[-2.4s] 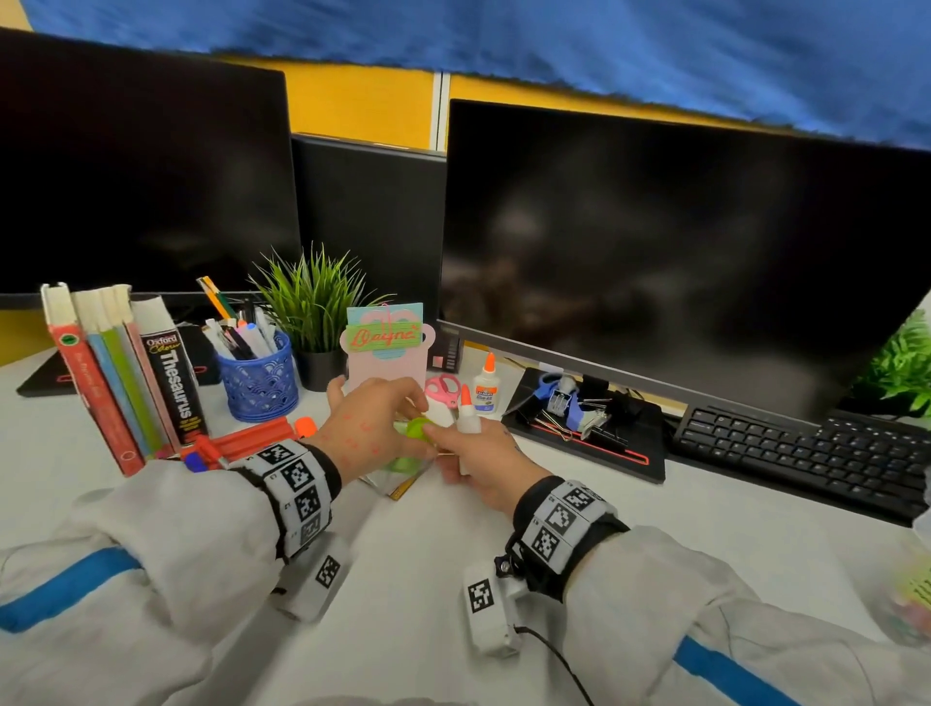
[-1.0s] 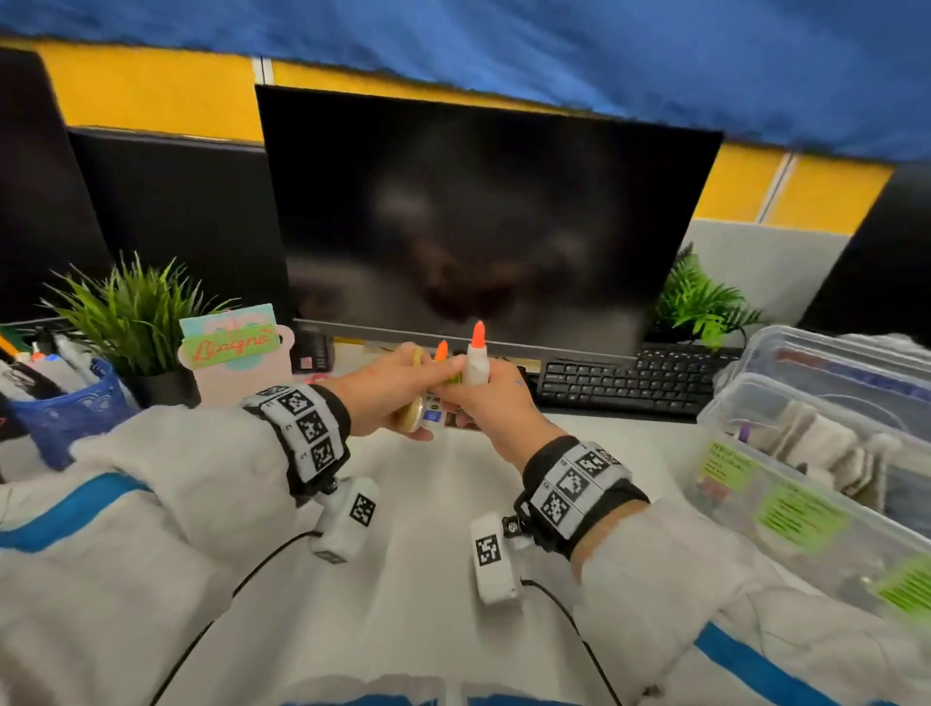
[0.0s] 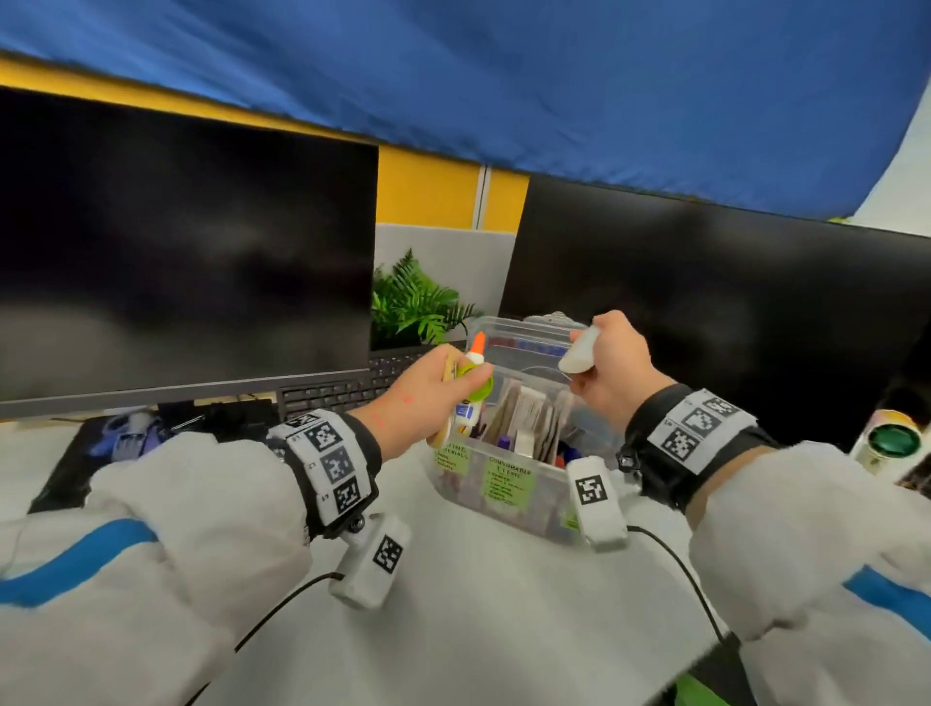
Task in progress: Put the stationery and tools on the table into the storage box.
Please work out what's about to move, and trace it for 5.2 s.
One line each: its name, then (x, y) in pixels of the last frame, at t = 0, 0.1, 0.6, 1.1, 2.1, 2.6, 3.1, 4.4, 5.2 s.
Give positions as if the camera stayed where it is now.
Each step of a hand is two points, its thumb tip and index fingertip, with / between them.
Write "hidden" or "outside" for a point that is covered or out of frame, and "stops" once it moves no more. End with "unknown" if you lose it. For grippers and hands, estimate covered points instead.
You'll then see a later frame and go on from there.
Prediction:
white glue bottle with orange tip: (579, 351) (581, 355) (518, 406) (516, 413) (512, 429) (512, 429) (512, 429) hidden hidden
labelled Elmer's glue bottle: (468, 396) (478, 398) (485, 393) (486, 394) (517, 381) (520, 419) (527, 423) hidden hidden
glue stick with lime green cap: (477, 386) (486, 389) (490, 379) (491, 379) (499, 387) (499, 391) (498, 389) hidden (532, 464)
yellow correction tape: (442, 426) (453, 423) (465, 417) (464, 419) (467, 424) (467, 427) (469, 424) (512, 387) (520, 439)
left hand: (486, 362)/(470, 381) (494, 366)/(480, 384) (505, 352)/(491, 375) (504, 354)/(494, 374) (510, 362)/(501, 382) (509, 367)/(501, 383) (510, 363)/(500, 385) (513, 377)/(514, 357) (509, 436)/(499, 436)
right hand: (590, 321)/(574, 330) (580, 320)/(574, 329) (513, 394)/(529, 388) (518, 414)/(522, 412) (527, 348)/(530, 348) (515, 406)/(521, 399) (526, 395)/(521, 391) (537, 392)/(526, 369) (518, 424)/(524, 417)

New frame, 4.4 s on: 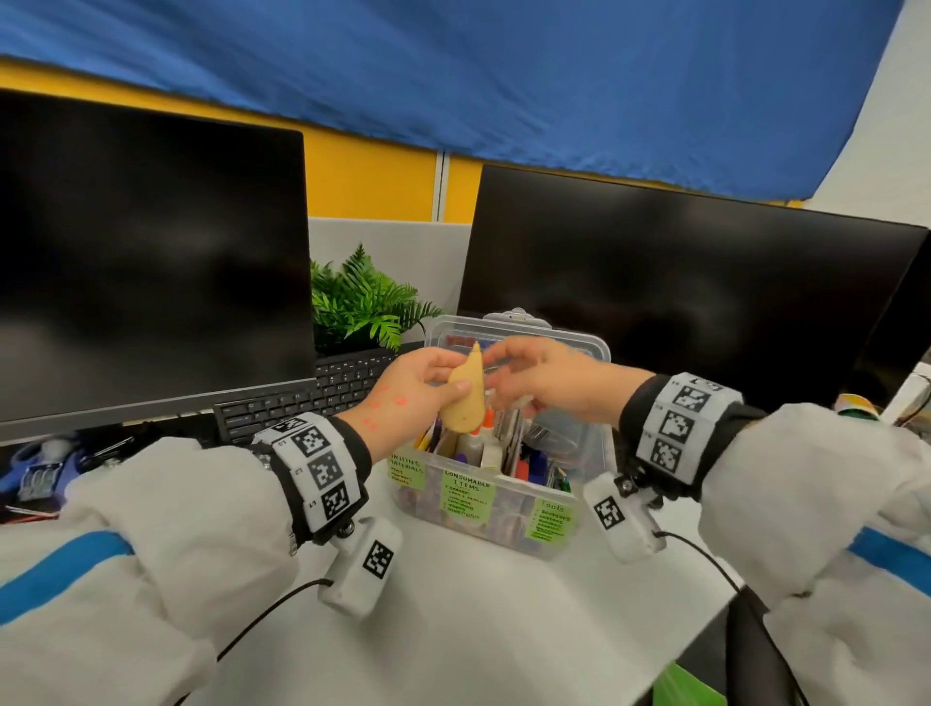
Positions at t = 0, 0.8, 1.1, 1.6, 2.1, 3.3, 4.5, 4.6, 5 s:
yellow correction tape: (464, 395) (476, 448) (474, 450) (485, 407) (503, 434) hidden hidden hidden hidden
left hand: (465, 384)/(465, 362) (464, 446)/(455, 446) (464, 446)/(460, 434) (483, 432)/(465, 436) (487, 447)/(474, 450) (207, 445)/(208, 446) outside outside outside
right hand: (489, 401)/(478, 375) (474, 433)/(481, 425) (479, 430)/(478, 424) (483, 383)/(495, 381) (502, 399)/(513, 397) (216, 461)/(223, 448) outside outside outside

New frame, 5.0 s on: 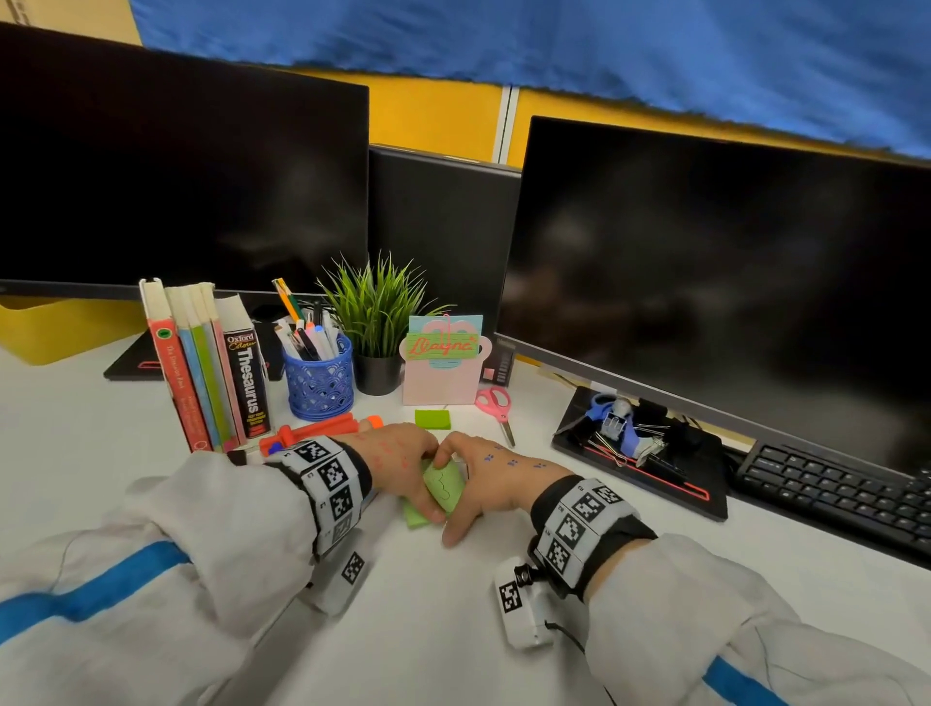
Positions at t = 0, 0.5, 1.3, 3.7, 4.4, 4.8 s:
green correction tape: (444, 482) (456, 448) hidden hidden hidden hidden
light green sticky note pad: (420, 508) (447, 481) (450, 462) outside outside outside
small lime green sticky notes: (432, 418) (432, 418) (435, 419) outside hidden hidden
left hand: (444, 521)/(434, 467) (468, 499)/(436, 443) (445, 474)/(417, 422) outside outside outside
right hand: (444, 537)/(437, 466) (461, 497)/(463, 470) (488, 422)/(460, 406) outside outside outside

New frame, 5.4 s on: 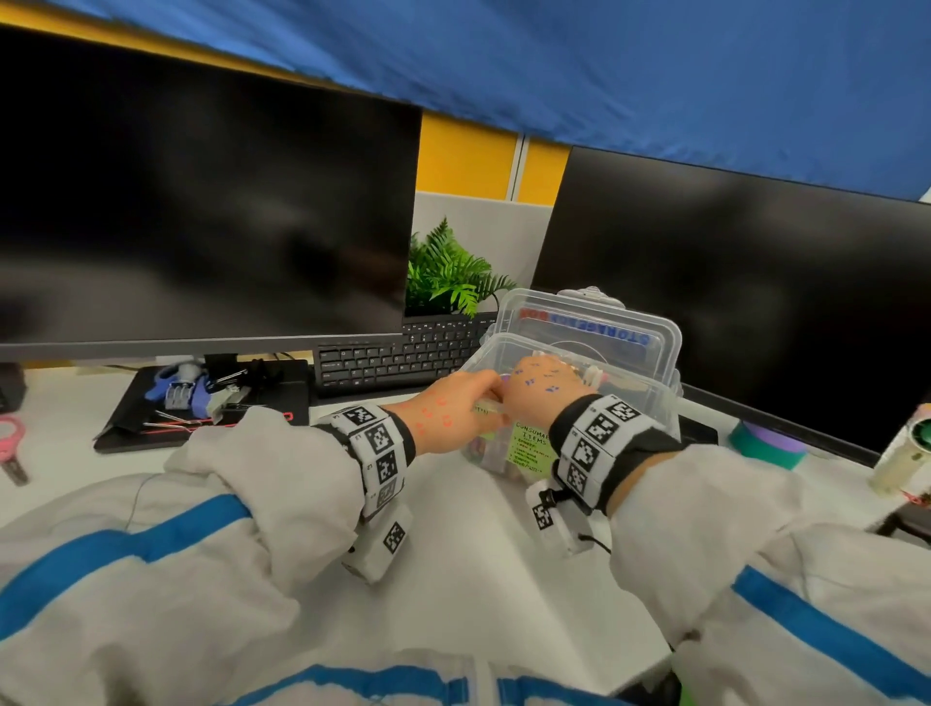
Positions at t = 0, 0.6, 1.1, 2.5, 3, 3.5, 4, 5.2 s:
black binder clips: (240, 390) (240, 390) (189, 427) (183, 453) (194, 447) (350, 377) (595, 355) (617, 433)
left hand: (512, 418)/(510, 397) (210, 438)/(209, 416) (173, 451)/(182, 402) (206, 431)/(209, 425) (201, 410)/(214, 418) (336, 348)/(363, 364) (601, 315)/(610, 335) (627, 432)/(612, 396)
right hand: (510, 395)/(522, 384) (276, 415)/(270, 403) (232, 435)/(242, 406) (249, 406)/(224, 372) (273, 398)/(263, 386) (351, 352)/(365, 376) (596, 316)/(577, 336) (658, 403)/(638, 400)

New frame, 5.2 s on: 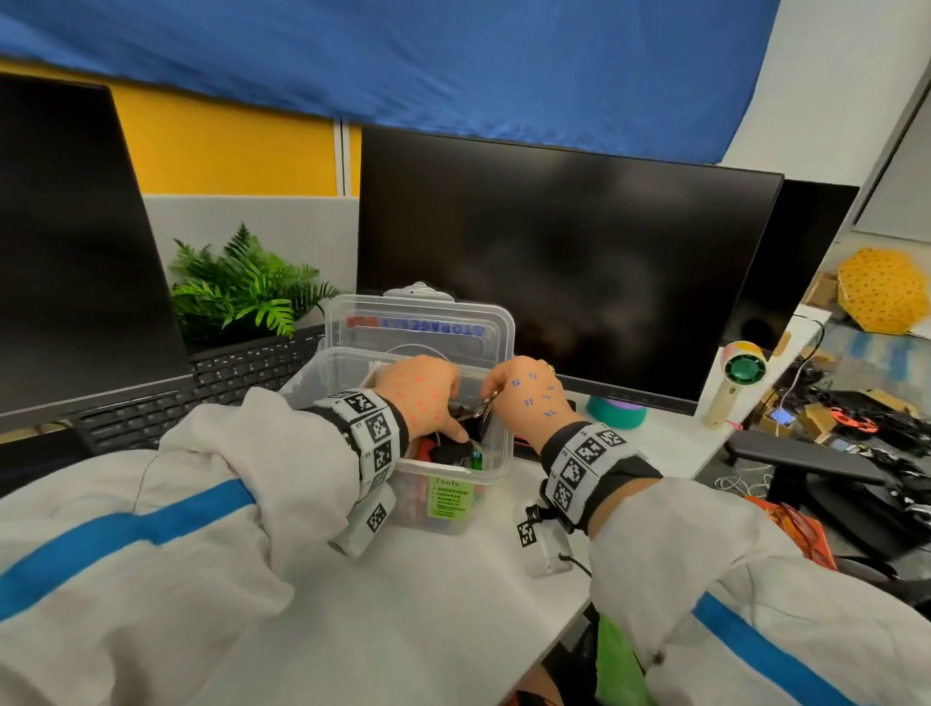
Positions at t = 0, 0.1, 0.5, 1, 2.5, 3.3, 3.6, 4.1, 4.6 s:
blue-handled scissors: hidden hidden hidden hidden hidden (56, 410) (275, 360) (503, 357) (460, 369)
small blue and grey stapler: hidden hidden hidden hidden outside (103, 388) (330, 360) (525, 366) (494, 387)
small metal hole punch: hidden hidden hidden hidden hidden (8, 432) (248, 371) (385, 358) hidden
left hand: (471, 434)/(453, 398) (475, 425)/(458, 401) (477, 420)/(481, 399) (443, 378)/(453, 376) outside (104, 449)/(79, 418) (304, 395)/(281, 368) (418, 343)/(416, 338) (416, 359)/(431, 364)
right hand: (500, 396)/(479, 397) (492, 400)/(472, 403) (474, 401)/(463, 389) (447, 381)/(441, 379) outside (83, 400)/(120, 392) (293, 347)/(321, 339) (521, 337)/(520, 354) (460, 378)/(478, 398)

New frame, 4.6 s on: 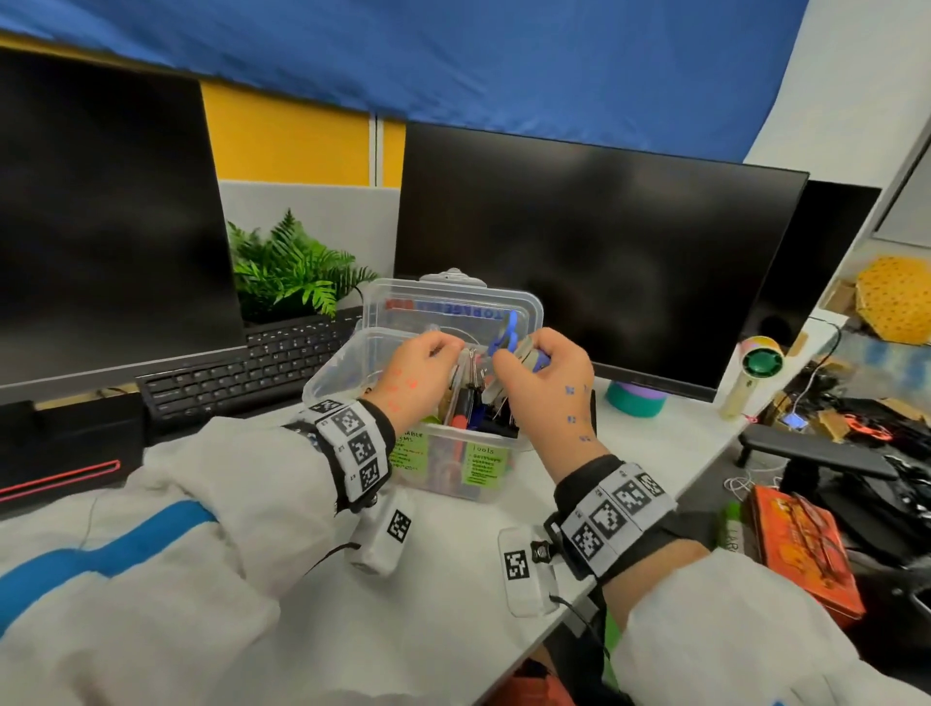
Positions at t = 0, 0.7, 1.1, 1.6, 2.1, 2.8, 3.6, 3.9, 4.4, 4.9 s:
blue-handled scissors: (506, 341) (502, 387) hidden hidden hidden hidden hidden hidden hidden hidden
small blue and grey stapler: (535, 358) (530, 378) (527, 387) (496, 405) (467, 422) hidden hidden hidden hidden hidden
small metal hole punch: hidden hidden hidden (474, 372) (457, 349) (497, 387) hidden hidden hidden hidden
left hand: (455, 338)/(467, 344) (505, 355)/(498, 382) (483, 423)/(486, 415) (463, 377)/(488, 372) (473, 365)/(453, 328) (522, 425)/(507, 364) (441, 440)/(435, 396) (179, 492)/(183, 447) outside outside
right hand: (500, 354)/(517, 371) (483, 401)/(512, 404) (507, 352)/(523, 381) (470, 407)/(488, 395) (474, 389)/(480, 406) (494, 379)/(490, 366) (441, 375)/(420, 377) (185, 434)/(144, 449) outside outside

